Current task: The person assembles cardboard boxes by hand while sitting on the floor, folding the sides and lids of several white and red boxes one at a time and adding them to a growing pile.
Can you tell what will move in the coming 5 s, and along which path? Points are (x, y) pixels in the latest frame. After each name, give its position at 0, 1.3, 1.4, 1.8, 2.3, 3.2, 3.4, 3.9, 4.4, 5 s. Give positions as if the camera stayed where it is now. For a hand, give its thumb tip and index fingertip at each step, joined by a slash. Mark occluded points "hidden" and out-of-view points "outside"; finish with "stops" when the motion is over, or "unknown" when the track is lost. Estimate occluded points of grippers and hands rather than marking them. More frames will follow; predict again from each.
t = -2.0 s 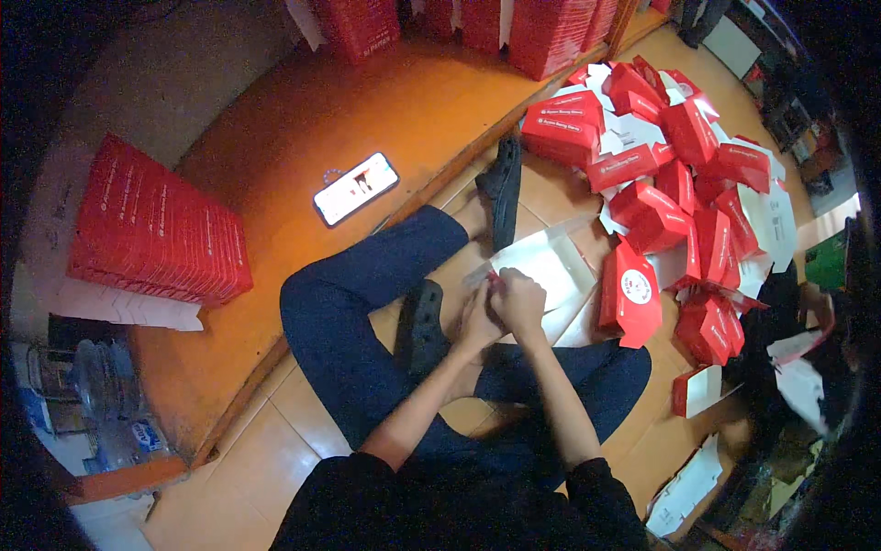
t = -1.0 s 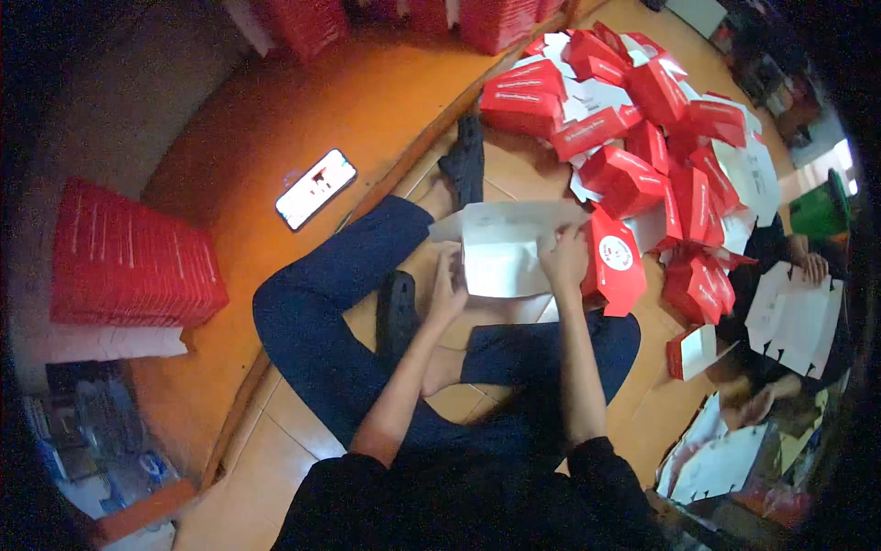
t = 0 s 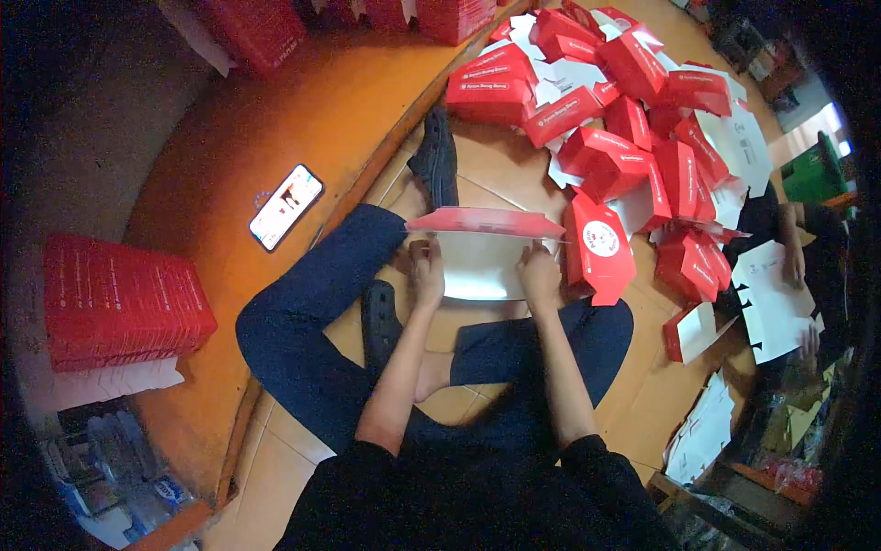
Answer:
stack of nested red and white boxes: (483, 258) (482, 263) (485, 264) (498, 278) (486, 248) (522, 262) (526, 265) (508, 283) (505, 291) (488, 236)
red box with round logo: (597, 245) (597, 245) (597, 245) (598, 216) (551, 278) (514, 240) (515, 242) (509, 257) (506, 262) (506, 291)
left hand: (431, 240)/(426, 244) (435, 247)/(426, 244) (438, 251)/(429, 246) (446, 268)/(447, 257) (472, 279)/(464, 255) (490, 283)/(466, 257) (493, 287)/(466, 255) (463, 281)/(455, 261) (450, 278)/(443, 256) (469, 281)/(463, 250)
right hand: (523, 249)/(531, 244) (563, 279)/(600, 282) (567, 276)/(604, 277) (595, 247)/(614, 215) (504, 325)/(507, 295) (466, 259)/(469, 244) (462, 263)/(464, 247) (550, 248)/(556, 237) (545, 251)/(555, 238) (537, 270)/(543, 255)

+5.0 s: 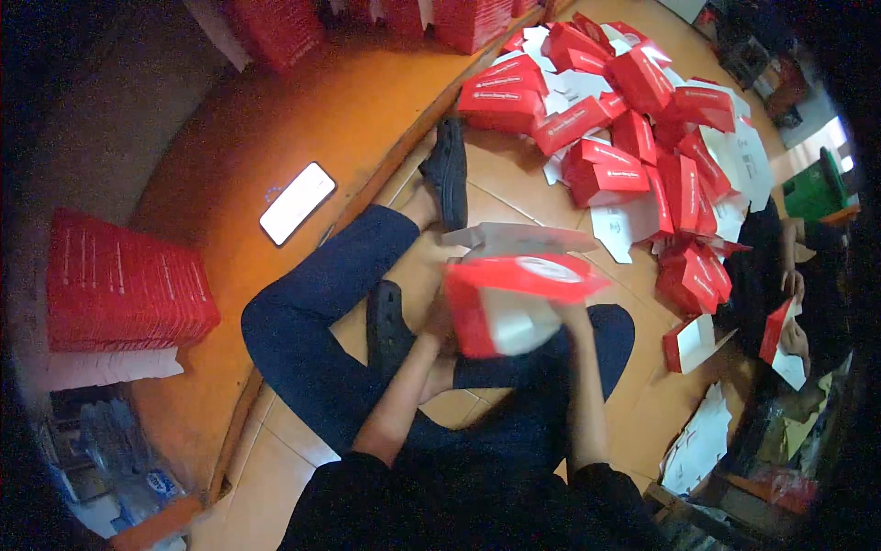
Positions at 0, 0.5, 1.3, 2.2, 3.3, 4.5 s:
stack of nested red and white boxes: (502, 244) (523, 312) (550, 301) (503, 284) (500, 292) (497, 277)
red box with round logo: (516, 299) (531, 274) (542, 275) (504, 264) (502, 276) (496, 274)
left hand: (481, 287)/(477, 256) (469, 288)/(468, 262) (484, 310)/(475, 286) (461, 277)/(455, 257) (462, 262)/(449, 242) (448, 272)/(463, 247)
right hand: (547, 279)/(554, 266) (572, 257)/(578, 251) (486, 277)/(487, 266) (545, 262)/(564, 250) (541, 279)/(551, 269) (588, 195)/(590, 188)

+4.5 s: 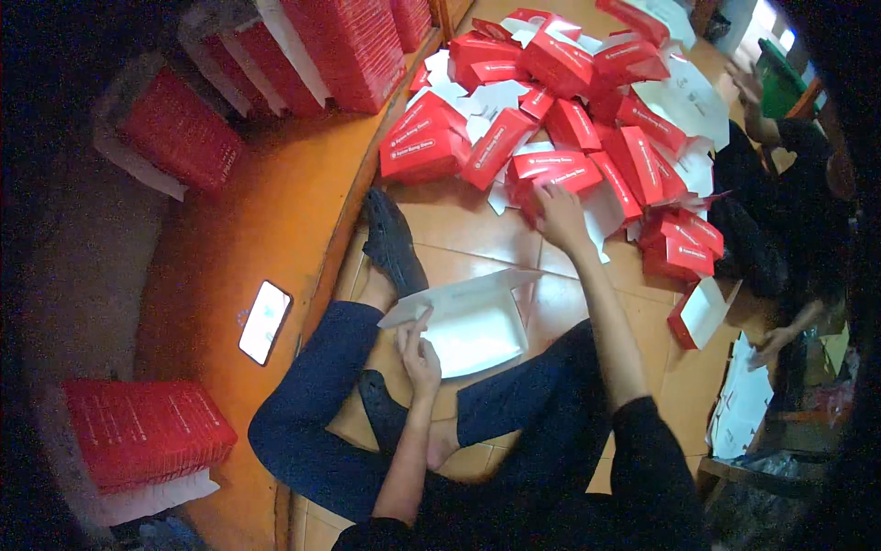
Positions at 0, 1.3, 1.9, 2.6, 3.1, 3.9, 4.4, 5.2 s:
stack of nested red and white boxes: (471, 331) (477, 305) (490, 299) (491, 297) (490, 299) (472, 332) (471, 335) (483, 331)
red box with round logo: (471, 326) (476, 302) hidden hidden hidden hidden hidden hidden
red and white cardboard box: (555, 179) (607, 306) (472, 301) (468, 306) (466, 308) (461, 329) (462, 329) (478, 333)
left hand: (423, 341)/(428, 314) (453, 346)/(435, 307) (469, 347)/(432, 328) (483, 347)/(444, 324) (481, 342)/(445, 323) (416, 312)/(412, 313) (415, 316)/(410, 314) (423, 318)/(419, 312)
right hand: (538, 212)/(539, 203) (604, 283)/(607, 249) (452, 337)/(448, 321) (450, 336)/(450, 321) (450, 333)/(456, 325) (517, 298)/(523, 299) (516, 300)/(523, 298) (580, 294)/(567, 282)

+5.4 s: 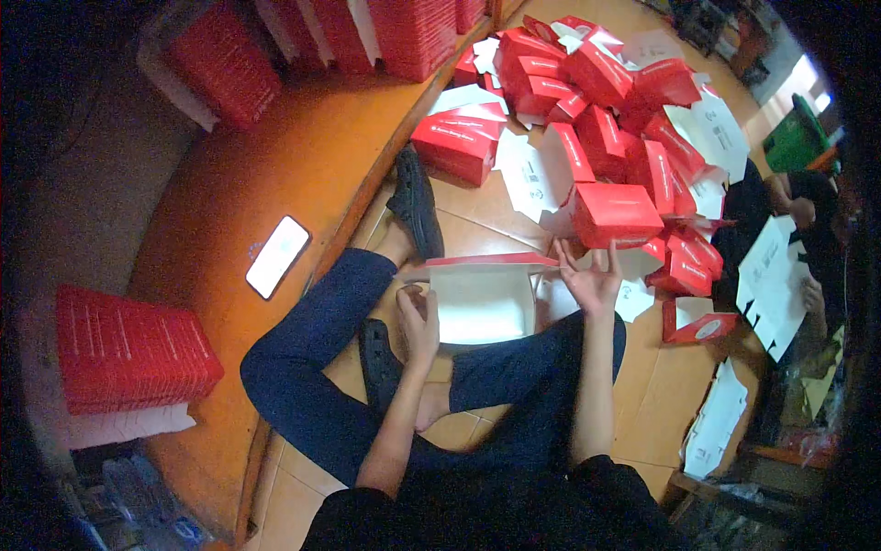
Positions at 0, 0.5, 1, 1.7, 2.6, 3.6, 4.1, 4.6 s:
stack of nested red and white boxes: (482, 302) (488, 287) (489, 317) (510, 288) (519, 298) (489, 303) stops
red and white cardboard box: (615, 215) (617, 255) (484, 270) (501, 277) (514, 288) (491, 291) stops
red and white cardboard box: (630, 282) (630, 282) (630, 282) (630, 282) (630, 282) (630, 282) (630, 282) (623, 264)
left hand: (430, 292)/(421, 288) (434, 307)/(436, 274) (442, 312)/(433, 293) (447, 316)/(439, 295) (470, 340)/(450, 300) (439, 278)/(437, 273) (437, 279)/(435, 276) (433, 296)/(438, 283)
right hand: (614, 247)/(591, 233) (572, 305)/(575, 285) (536, 305)/(538, 296) (445, 298)/(463, 296) (456, 291)/(468, 297) (536, 285)/(542, 289) (534, 286)/(540, 290) (578, 276)/(575, 263)

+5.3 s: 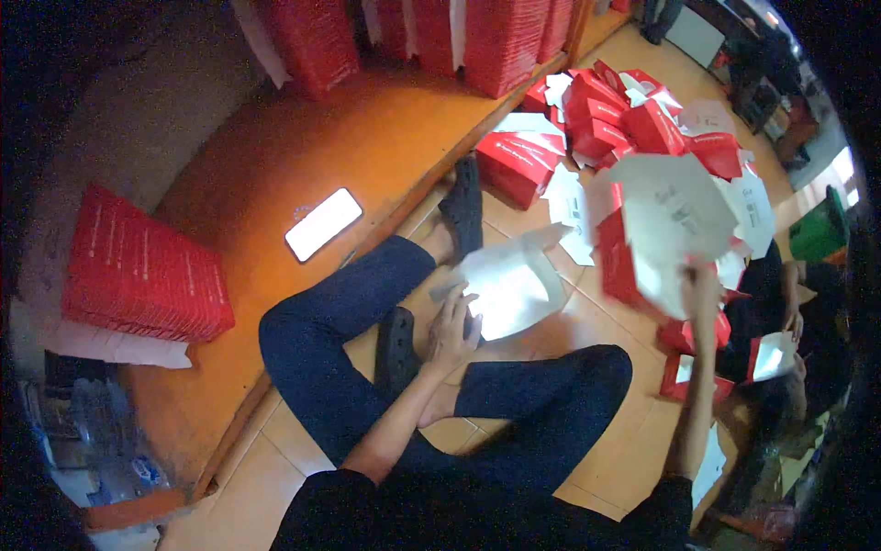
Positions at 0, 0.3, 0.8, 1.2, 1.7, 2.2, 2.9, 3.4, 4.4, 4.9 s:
stack of nested red and white boxes: (509, 289) (508, 301) (504, 319) (503, 319) (518, 314) (533, 296) (519, 308) (518, 314) (509, 319) (524, 316)
red and white cardboard box: (658, 231) (506, 294) (514, 274) (511, 276) (522, 283) (528, 283) (524, 289) (526, 300) (516, 306) (526, 306)
red and white cardboard box: (574, 214) (574, 214) (574, 214) (574, 214) (574, 214) (574, 214) (574, 214) (574, 214) (574, 214) (648, 237)
left hand: (480, 317)/(475, 296) (458, 313)/(462, 303) (471, 319)/(465, 305) (467, 320)/(463, 300) (472, 325)/(468, 298) (490, 329)/(480, 296) (472, 296)/(472, 280) (479, 274)/(473, 273) (462, 292)/(456, 292) (478, 316)/(479, 299)
right hand: (680, 272)/(683, 267) (559, 273)/(559, 268) (563, 243)/(567, 237) (553, 255)/(557, 251) (564, 260)/(568, 247) (478, 296)/(488, 291) (560, 287)/(580, 286) (567, 308)/(570, 310) (604, 262)/(605, 254) (631, 257)/(634, 255)

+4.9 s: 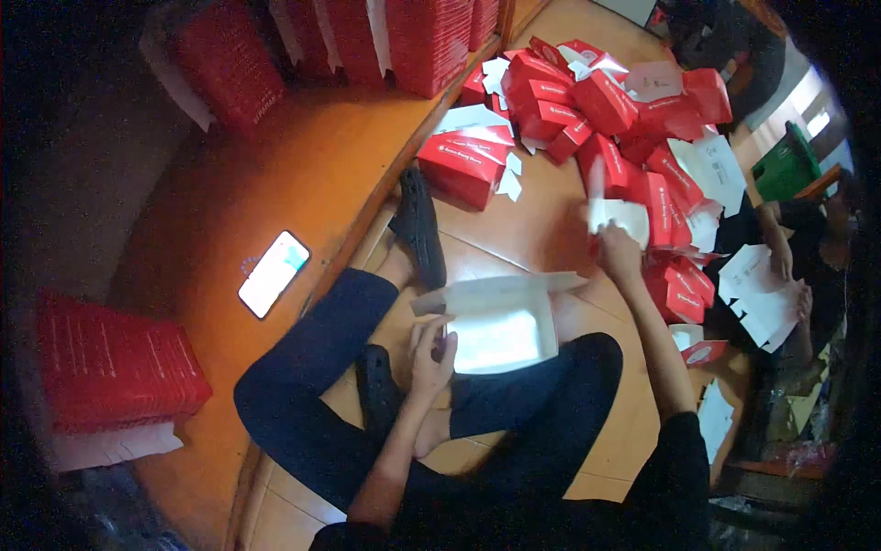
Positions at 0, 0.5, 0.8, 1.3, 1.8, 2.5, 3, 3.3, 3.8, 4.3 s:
stack of nested red and white boxes: (498, 328) (488, 323) (532, 305) (532, 298) (533, 305) (536, 320) (498, 349) (493, 329) (490, 326) (482, 334)
red and white cardboard box: (615, 220) (562, 348) (528, 303) (528, 299) (531, 306) (537, 305) (512, 316) (507, 318) (505, 323) (491, 328)
left hand: (451, 338)/(448, 320) (478, 357)/(470, 328) (481, 364)/(468, 322) (493, 364)/(470, 319) (491, 365)/(475, 328) (487, 367)/(480, 350) (444, 317)/(449, 314) (445, 301)/(450, 294) (442, 307)/(449, 302) (431, 337)/(425, 313)
right hand: (598, 238)/(600, 235) (507, 346)/(522, 320) (474, 329)/(480, 301) (479, 324)/(484, 301) (475, 323)/(482, 315) (471, 302)/(481, 308) (551, 293)/(560, 303) (540, 305)/(544, 313) (537, 311)/(545, 309) (571, 265)/(570, 264)

